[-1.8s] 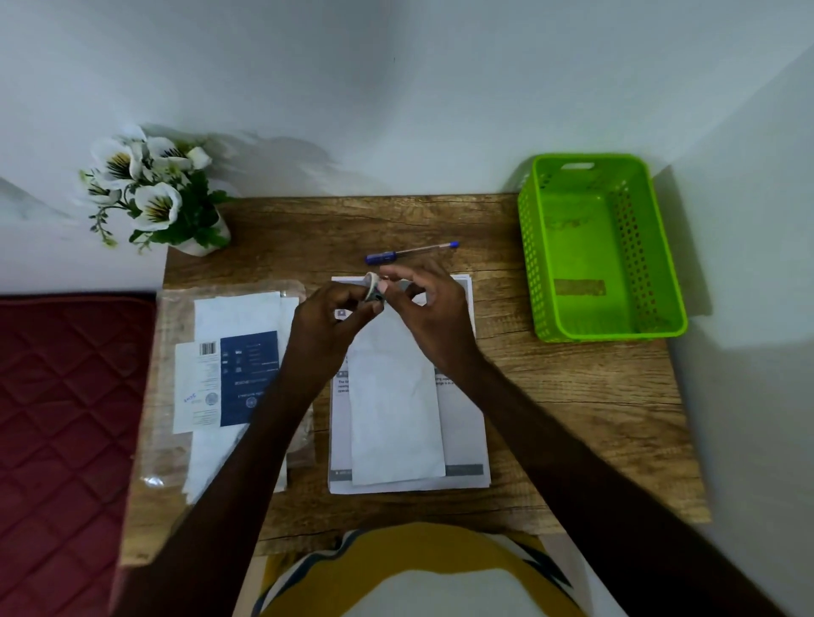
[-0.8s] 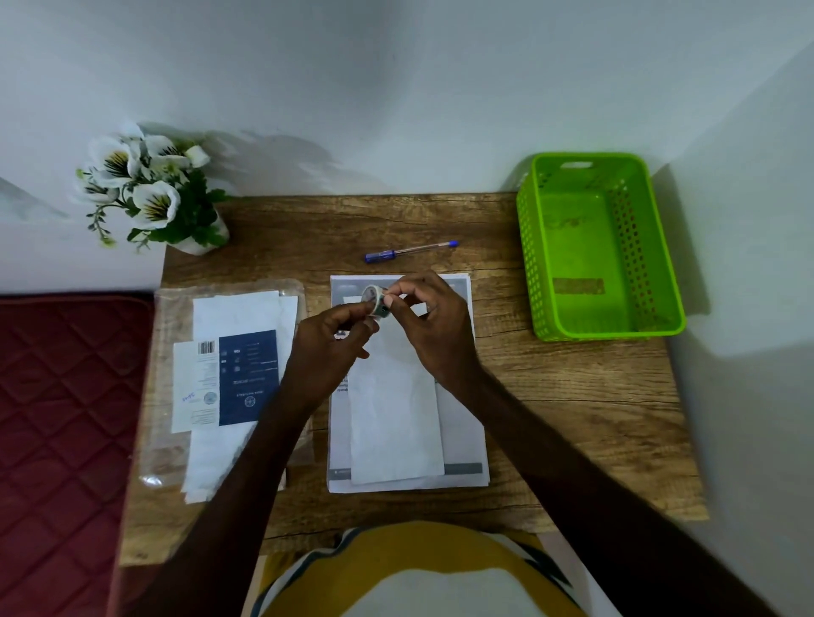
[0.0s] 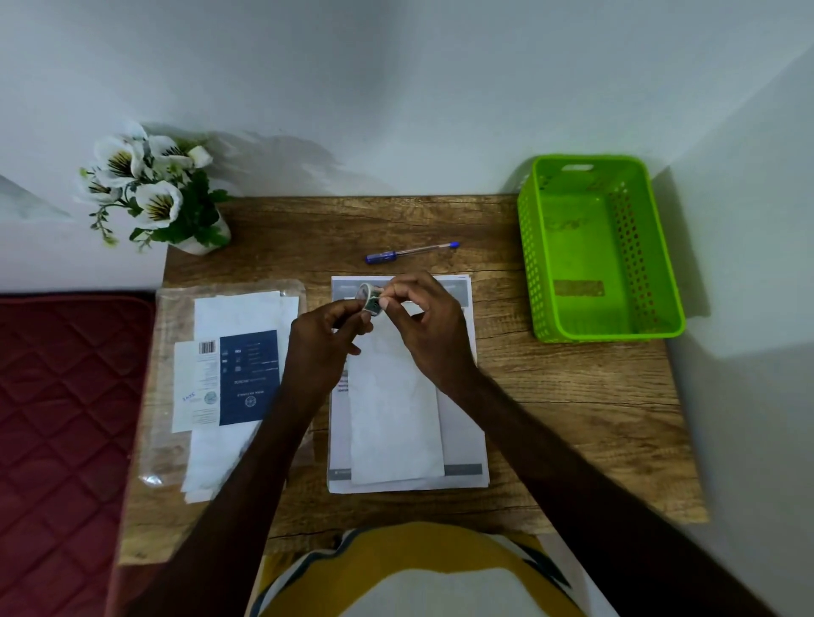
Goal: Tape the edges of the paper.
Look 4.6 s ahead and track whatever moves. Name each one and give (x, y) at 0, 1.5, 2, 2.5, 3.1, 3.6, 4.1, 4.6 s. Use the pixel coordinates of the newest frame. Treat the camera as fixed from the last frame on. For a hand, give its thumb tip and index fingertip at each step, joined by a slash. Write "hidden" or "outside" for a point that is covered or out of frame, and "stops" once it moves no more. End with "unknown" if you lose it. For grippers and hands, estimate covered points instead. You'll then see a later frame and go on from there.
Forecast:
small tape roll: (370, 299) (311, 248) stops
teal piece of tape: hidden (411, 290) (398, 293) (395, 301) (393, 309) (389, 310) stops
left hand: (361, 310)/(363, 298) (337, 258)/(319, 256) (379, 295)/(380, 289) (377, 299)/(382, 295) (372, 302)/(372, 298) (369, 303)/(372, 301) (366, 305)/(367, 305) (363, 298)/(366, 301)
right hand: (387, 298)/(389, 294) (422, 293)/(423, 292) (413, 298)/(413, 294) (413, 300)/(415, 298) (407, 307)/(409, 301) (400, 307)/(408, 300) stops

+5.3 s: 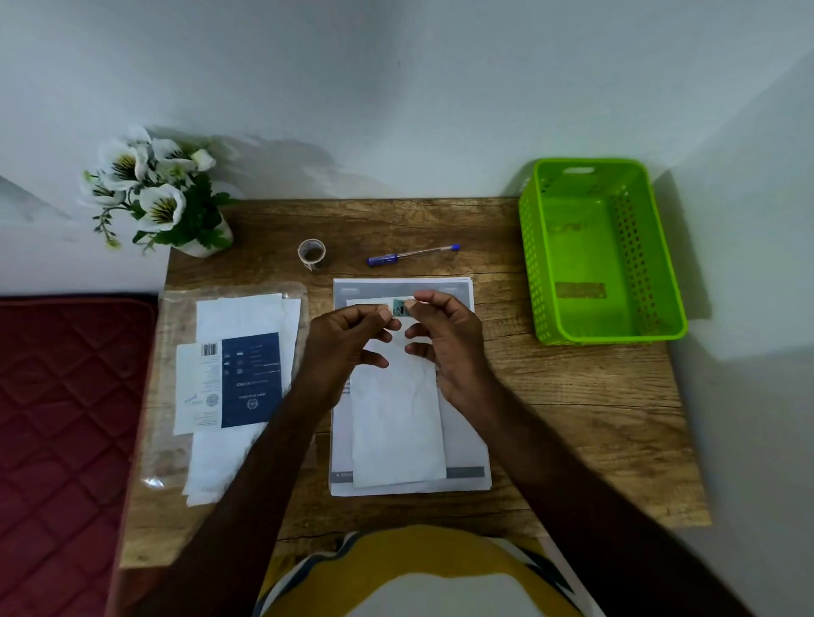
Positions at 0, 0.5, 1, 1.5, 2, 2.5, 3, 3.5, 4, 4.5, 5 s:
small tape roll: (312, 252) (312, 252) (312, 252) (312, 252) (312, 252) (312, 252) (312, 252) (311, 245) (316, 229) (319, 223) (320, 223)
teal piece of tape: (401, 308) (391, 313) (394, 313) (400, 309) (405, 307) (415, 303) (415, 304) stops
beige tape backing scrap: hidden hidden hidden (390, 312) (384, 312) (337, 289) (319, 268) (317, 260) (312, 241) (321, 239) (321, 235)
left hand: (383, 309)/(388, 306) (380, 310)/(386, 310) (385, 309)/(390, 307) (375, 309)/(381, 309) (366, 310)/(372, 309) (324, 287)/(327, 288) (309, 264)/(301, 264) (311, 258)/(297, 263) (313, 244)/(298, 253) (317, 231)/(302, 233) (319, 223)/(305, 219)
right hand: (410, 303)/(414, 294) (389, 315)/(405, 305) (401, 309)/(406, 309) (413, 300)/(414, 302) (417, 302)/(414, 302) (424, 304)/(421, 306) (424, 303)/(420, 306) (424, 305)/(420, 307) stops

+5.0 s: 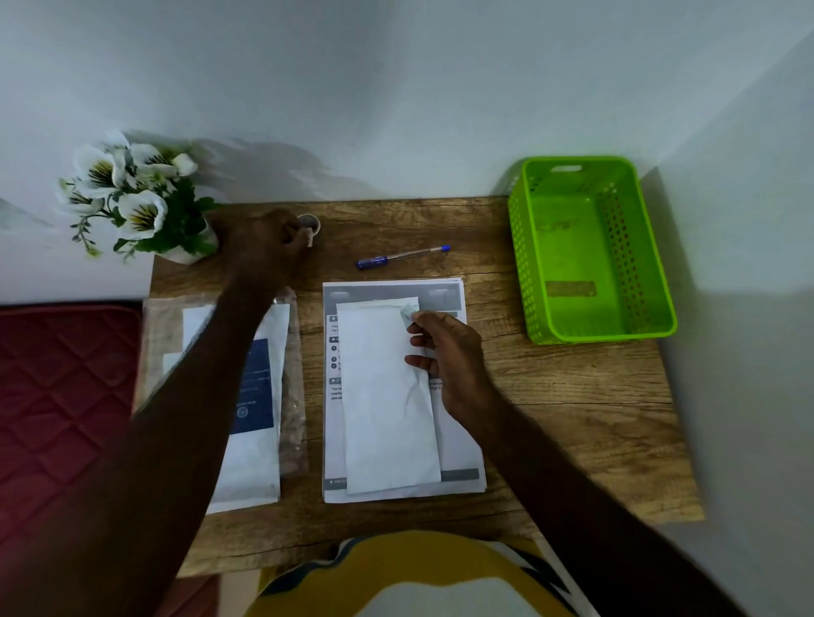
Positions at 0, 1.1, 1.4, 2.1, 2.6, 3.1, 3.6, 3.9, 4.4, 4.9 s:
left hand: (306, 226)/(293, 223) (318, 239)/(302, 248) (406, 320)/(386, 299) (405, 322)/(396, 319) (398, 313)/(400, 319) (390, 296)/(385, 288) (402, 309)/(396, 300) (399, 305)/(396, 300) stops
right hand: (417, 313)/(413, 316) (420, 314)/(415, 319) (418, 314)/(417, 315) (417, 312)/(419, 314) (416, 305)/(419, 316) (424, 318)/(424, 329) (412, 308)/(417, 323) (414, 304)/(417, 324) (414, 304)/(415, 324) (409, 300)/(422, 325)

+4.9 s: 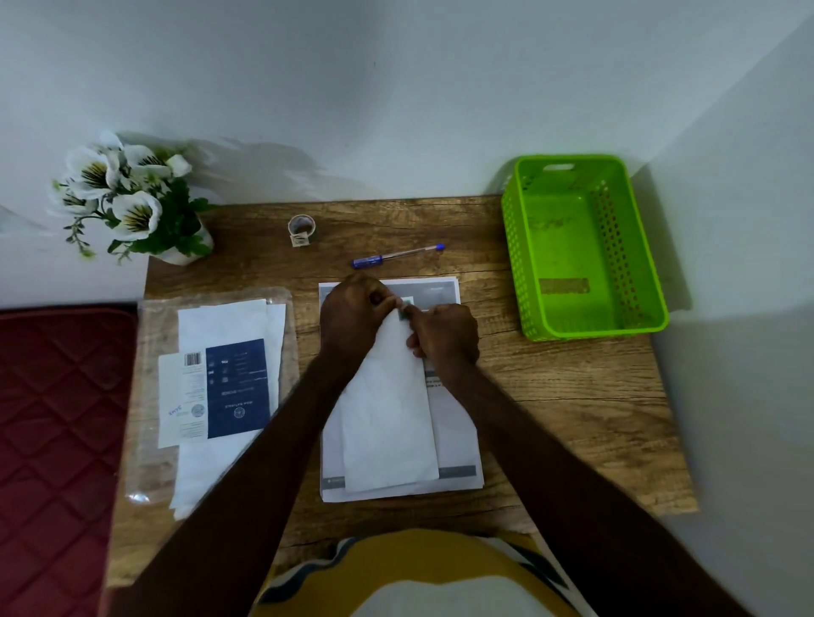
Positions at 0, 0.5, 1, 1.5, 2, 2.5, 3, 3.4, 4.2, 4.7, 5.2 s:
teal piece of tape: (406, 309) (406, 309) (406, 311) (406, 310) (406, 310) (406, 310) (402, 309) (406, 310) (406, 309) (417, 296) (417, 296)
white envelope: (387, 397) (387, 397) (387, 397) (387, 397) (387, 397) (387, 397) (391, 397) (394, 398) (387, 395) (387, 377) (388, 384)
left hand: (394, 300)/(388, 299) (397, 300)/(389, 296) (396, 300)/(388, 296) (392, 300)/(387, 295) (391, 299)/(384, 294) (389, 298)/(383, 292) (360, 304)/(338, 295) (361, 303)/(331, 291) (358, 295)/(351, 300) (349, 281)/(350, 286) (346, 282)/(348, 286)
right hand: (405, 299)/(418, 323) (403, 302)/(419, 331) (413, 303)/(427, 328) (415, 294)/(422, 327) (407, 305)/(422, 334) (403, 301)/(422, 332) (406, 301)/(421, 332) (410, 305)/(417, 327) (411, 311)/(419, 326) (408, 340)/(424, 353) (416, 384)/(408, 373)

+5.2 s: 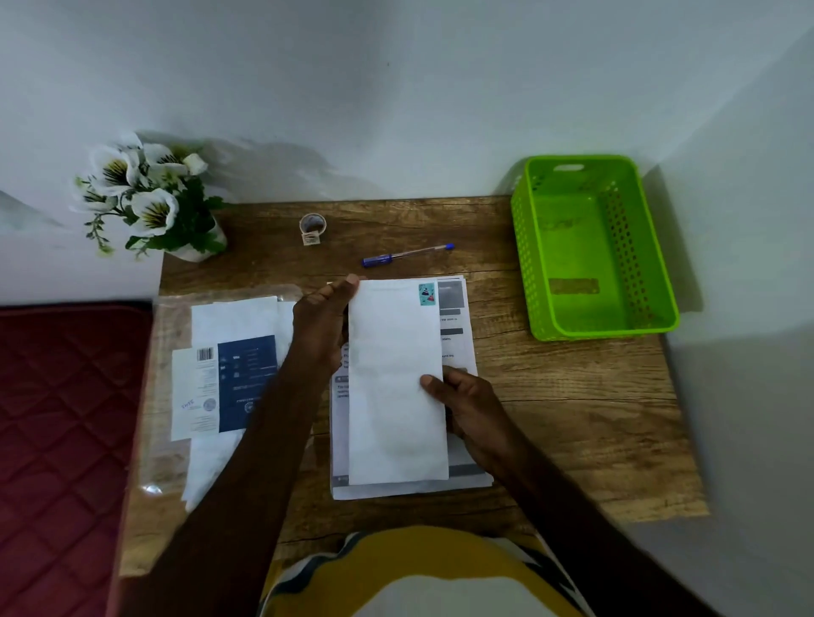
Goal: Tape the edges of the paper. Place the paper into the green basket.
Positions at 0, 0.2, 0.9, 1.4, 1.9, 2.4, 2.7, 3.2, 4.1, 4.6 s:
teal piece of tape: (426, 294) (427, 294) (681, 55) hidden hidden hidden hidden hidden hidden hidden
white envelope: (397, 380) (398, 382) (655, 192) (575, 216) (582, 265) stops
printed sheet titled Wipe Railings: (462, 458) (462, 458) (462, 458) (462, 458) (408, 383) (408, 383) (408, 384) (408, 384) (398, 370) (410, 369)
left hand: (356, 279)/(358, 284) (357, 280)/(356, 286) (337, 277)/(358, 283) (339, 277)/(359, 284) (357, 286)/(353, 280) (367, 319)/(333, 278) (368, 318)/(330, 283) (368, 316)/(331, 269) (363, 326)/(365, 303) (389, 343)/(391, 307)
right hand: (424, 381)/(416, 369) (425, 381)/(418, 371) (680, 184)/(679, 208) (584, 250)/(582, 251) (471, 272)/(475, 268) (419, 318)/(438, 264) (419, 318)/(442, 263) (424, 319)/(446, 282) (447, 314)/(437, 296) (448, 326)/(434, 290)

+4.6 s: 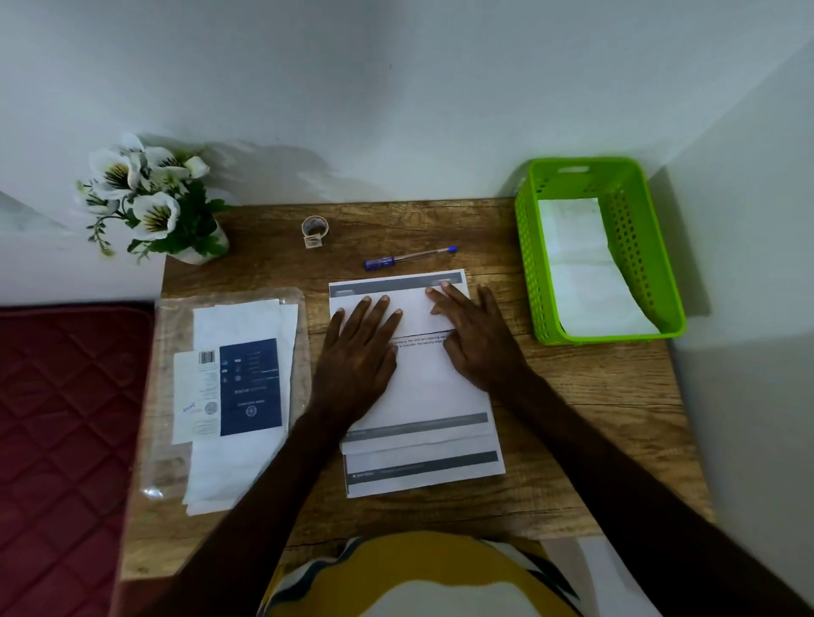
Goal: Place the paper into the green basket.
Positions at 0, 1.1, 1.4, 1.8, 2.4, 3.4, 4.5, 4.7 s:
printed sheet titled Wipe Railings: (412, 373) (407, 369) (405, 371) (408, 371) (405, 359) (389, 362) (402, 361) (401, 359)
stack of printed sheets: (422, 467) (420, 469) (420, 469) (425, 469) (430, 440) stops
left hand: (392, 346)/(394, 310) (393, 337)/(375, 286) (391, 339)/(376, 278) (392, 339)/(378, 284) (370, 339)/(383, 312) (377, 353)/(375, 317) (390, 354)/(380, 302) (384, 346)/(375, 307)
right hand: (451, 330)/(437, 293) (427, 315)/(434, 273) (419, 334)/(425, 289) (418, 332)/(423, 287) (432, 325)/(423, 305) (392, 352)/(396, 315) (416, 347)/(421, 295) (422, 340)/(424, 305)

